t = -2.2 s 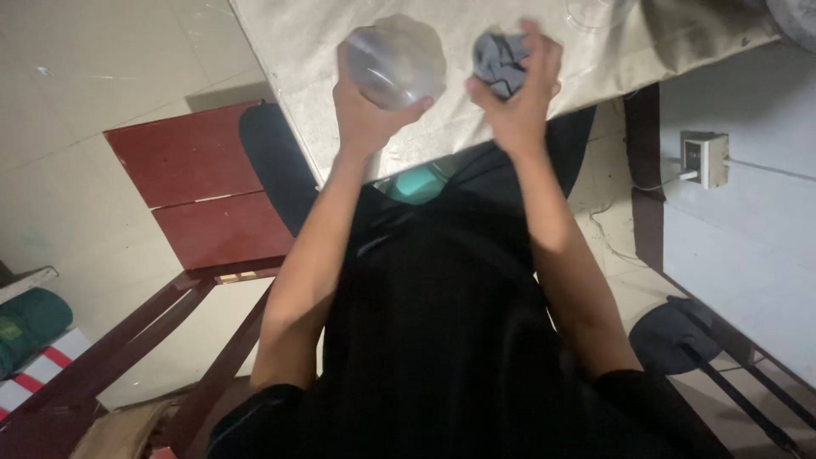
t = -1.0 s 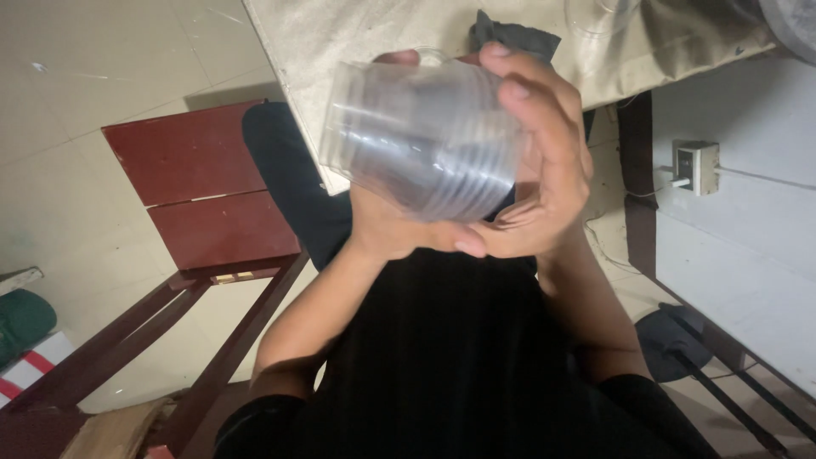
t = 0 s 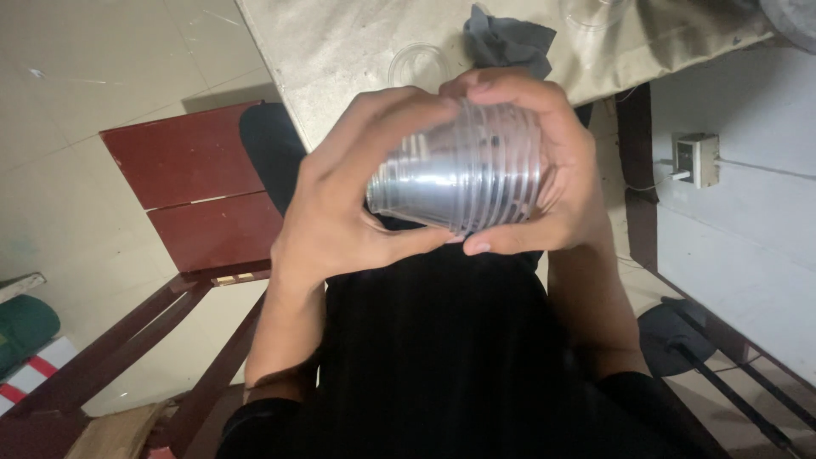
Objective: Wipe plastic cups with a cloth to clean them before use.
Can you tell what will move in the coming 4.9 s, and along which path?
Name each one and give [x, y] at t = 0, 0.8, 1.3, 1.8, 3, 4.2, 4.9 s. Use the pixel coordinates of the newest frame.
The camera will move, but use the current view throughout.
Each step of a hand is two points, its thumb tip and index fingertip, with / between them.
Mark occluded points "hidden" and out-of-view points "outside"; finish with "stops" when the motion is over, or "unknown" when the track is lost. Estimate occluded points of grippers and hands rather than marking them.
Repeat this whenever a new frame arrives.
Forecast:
stack of clear plastic cups: [456, 168] [454, 179] [481, 175] [461, 175] [648, 133] [527, 195] [479, 113]
clear plastic cup: [420, 69] [420, 69] [420, 69] [420, 69] [421, 77] [510, 122] hidden
left hand: [465, 239]/[446, 115] [479, 235]/[483, 173] [486, 234]/[487, 164] [501, 226]/[500, 155] [437, 126]/[422, 37] [462, 227]/[433, 126] [483, 172]/[484, 92]
right hand: [467, 244]/[481, 94] [475, 249]/[476, 114] [493, 243]/[492, 102] [477, 236]/[479, 98] [690, 169]/[688, 71] [487, 253]/[555, 113] [512, 109]/[461, 66]

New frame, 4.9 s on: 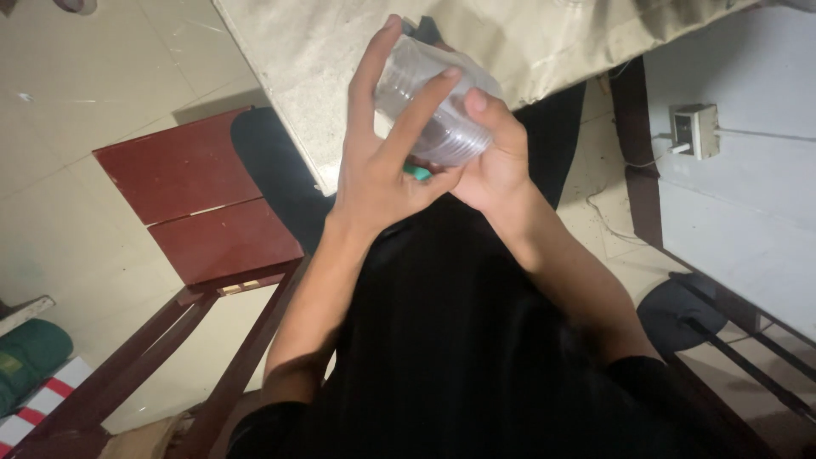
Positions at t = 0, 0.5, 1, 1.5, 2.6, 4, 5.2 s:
stack of clear plastic cups: [433, 102] [394, 85] [375, 94] [409, 44] stops
gray cloth: [425, 31] [425, 31] [425, 31] [425, 31] [497, 70] [602, 133] [600, 112]
clear plastic cup: outside outside outside outside outside [556, 135] [558, 117]
left hand: [466, 163]/[455, 82] [415, 136]/[377, 46] [397, 125]/[394, 82] [405, 127]/[330, 61] [450, 92]/[472, 62] [498, 129]/[502, 142] [487, 164]/[498, 145]
right hand: [486, 97]/[434, 58] [528, 52]/[456, 50] [577, 7]/outside outside [762, 120]/[779, 67] [514, 174]/[522, 111] [502, 158]/[515, 82]

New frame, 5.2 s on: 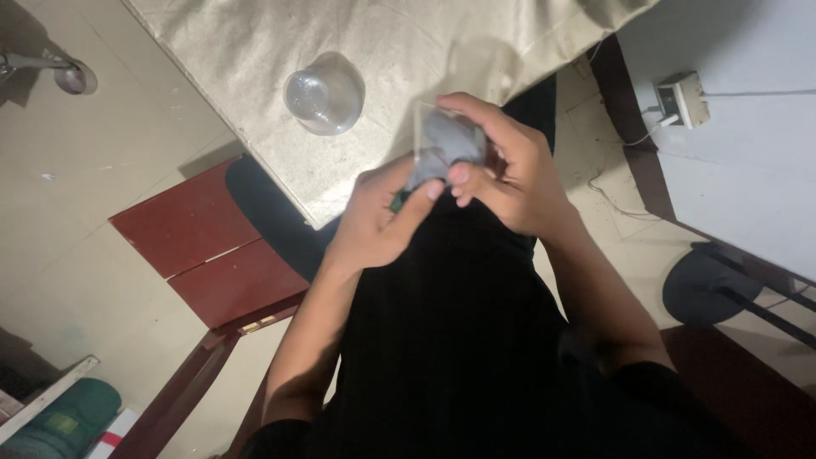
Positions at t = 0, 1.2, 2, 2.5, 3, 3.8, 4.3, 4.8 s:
gray cloth: [444, 147] [438, 153] [441, 156] [422, 174] [410, 151] [396, 102] [383, 93] [336, 90]
clear plastic cup: [449, 143] [442, 144] [440, 149] [426, 168] [463, 153] [487, 102] [468, 116] [556, 108]
left hand: [434, 183]/[443, 162] [430, 187]/[435, 166] [428, 192]/[438, 168] [373, 146]/[416, 149] [435, 182]/[427, 155] [390, 194]/[413, 128] [379, 175]/[399, 121] [301, 157]/[261, 74]
right hand: [444, 176]/[443, 103] [455, 205]/[448, 121] [470, 183]/[455, 119] [446, 211]/[429, 148] [512, 150]/[484, 134] [465, 152]/[447, 119] [431, 183]/[423, 161] [562, 146]/[530, 142]

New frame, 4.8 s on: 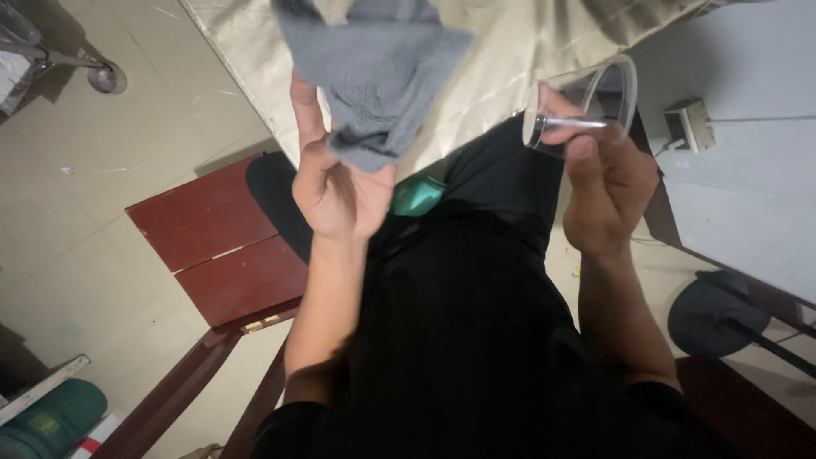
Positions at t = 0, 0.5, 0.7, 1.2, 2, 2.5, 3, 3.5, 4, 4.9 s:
gray cloth: [372, 77] [443, 100] [448, 82] [438, 82] [480, 158] [454, 208] [463, 167] [422, 64] [482, 75] [467, 79]
clear plastic cup: [581, 110] [525, 118] [509, 124] [530, 73] [569, 45] [594, 76] [598, 81] [580, 91] [544, 91] [517, 108]
left hand: [330, 141]/[298, 58] [429, 164]/[431, 103] [414, 145]/[428, 104] [429, 139]/[445, 104] [455, 189]/[458, 184] [422, 201]/[451, 191] [443, 199]/[447, 138] [404, 120]/[390, 92] [490, 150]/[452, 75] [483, 132]/[492, 86]
right hand: [586, 146]/[553, 142] [498, 166]/[487, 146] [477, 174]/[467, 144] [494, 129]/[483, 111] [578, 93]/[537, 91] [685, 85]/[646, 105] [683, 104]/[628, 119] [629, 130]/[584, 138] [517, 135]/[518, 132] [597, 83]/[559, 124]

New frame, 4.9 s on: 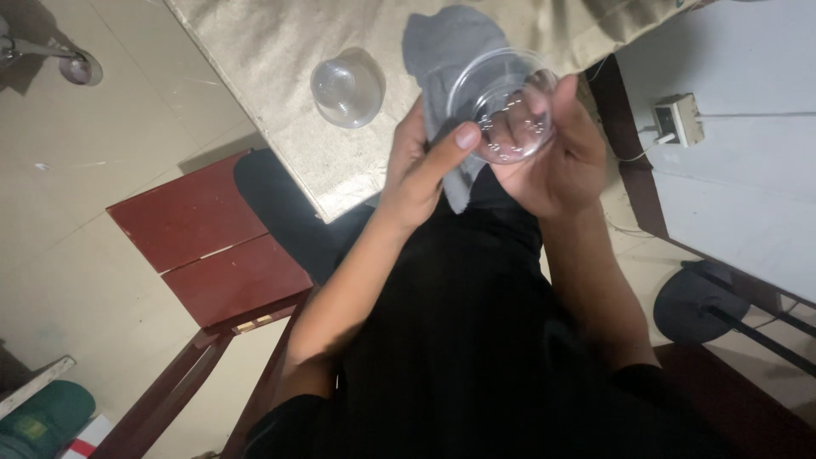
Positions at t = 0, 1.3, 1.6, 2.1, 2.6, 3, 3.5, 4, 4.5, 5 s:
gray cloth: [453, 77] [433, 82] [428, 83] [396, 94] [340, 107] [324, 115] [229, 91] [238, 63] [232, 49] [227, 42]
clear plastic cup: [502, 105] [475, 108] [473, 112] [441, 124] [394, 129] [368, 135] [398, 110] [321, 102] [332, 92] hidden
left hand: [468, 129]/[477, 84] [440, 141]/[447, 90] [439, 148]/[444, 96] [405, 155]/[406, 96] [360, 166]/[350, 99] [343, 171]/[336, 108] [238, 108]/[221, 104] [242, 68]/[214, 68] [240, 61]/[216, 66] [234, 52]/[207, 56]
right hand: [581, 80]/[544, 120] [516, 127]/[531, 70] [505, 135]/[523, 78] [461, 152]/[482, 98] [420, 144]/[425, 91] [352, 205]/[365, 90] [380, 158]/[394, 81] [319, 134]/[303, 66] [390, 59]/[393, 1] outside

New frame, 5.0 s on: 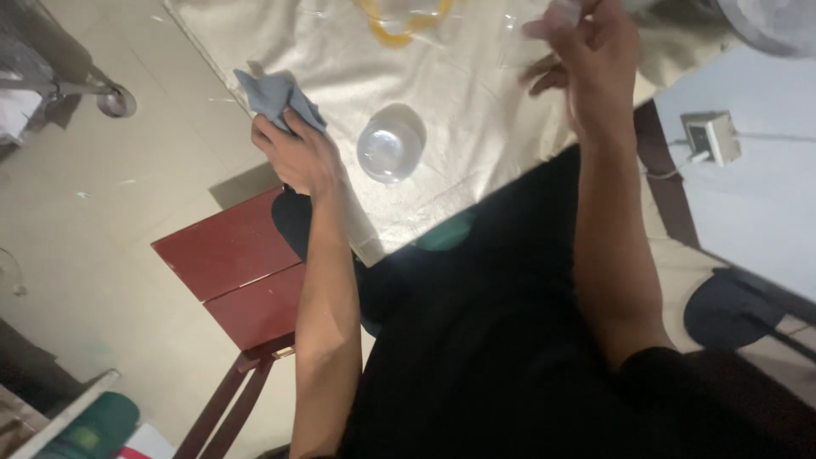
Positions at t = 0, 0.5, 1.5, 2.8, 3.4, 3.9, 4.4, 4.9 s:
gray cloth: [278, 98] [235, 129] [483, 190] [503, 245] [490, 278] [516, 275] [495, 268] [480, 240]
clear plastic cup: [546, 33] [560, 93] [594, 195] [519, 260] [519, 277] [586, 275] [523, 286] [558, 217]
left hand: [285, 109]/[258, 111] [246, 133]/[228, 118] [471, 239]/[478, 235] [491, 257]/[511, 247] [501, 274]/[505, 260] [510, 286]/[528, 273] [501, 287]/[497, 276] [477, 256]/[485, 239]
right hand: [538, 30]/[556, 5] [584, 166]/[666, 11] [726, 157]/[664, 210] [563, 176]/[544, 228] [527, 221]/[529, 256] [664, 169]/[630, 241] [542, 235]/[533, 265] [612, 124]/[590, 197]

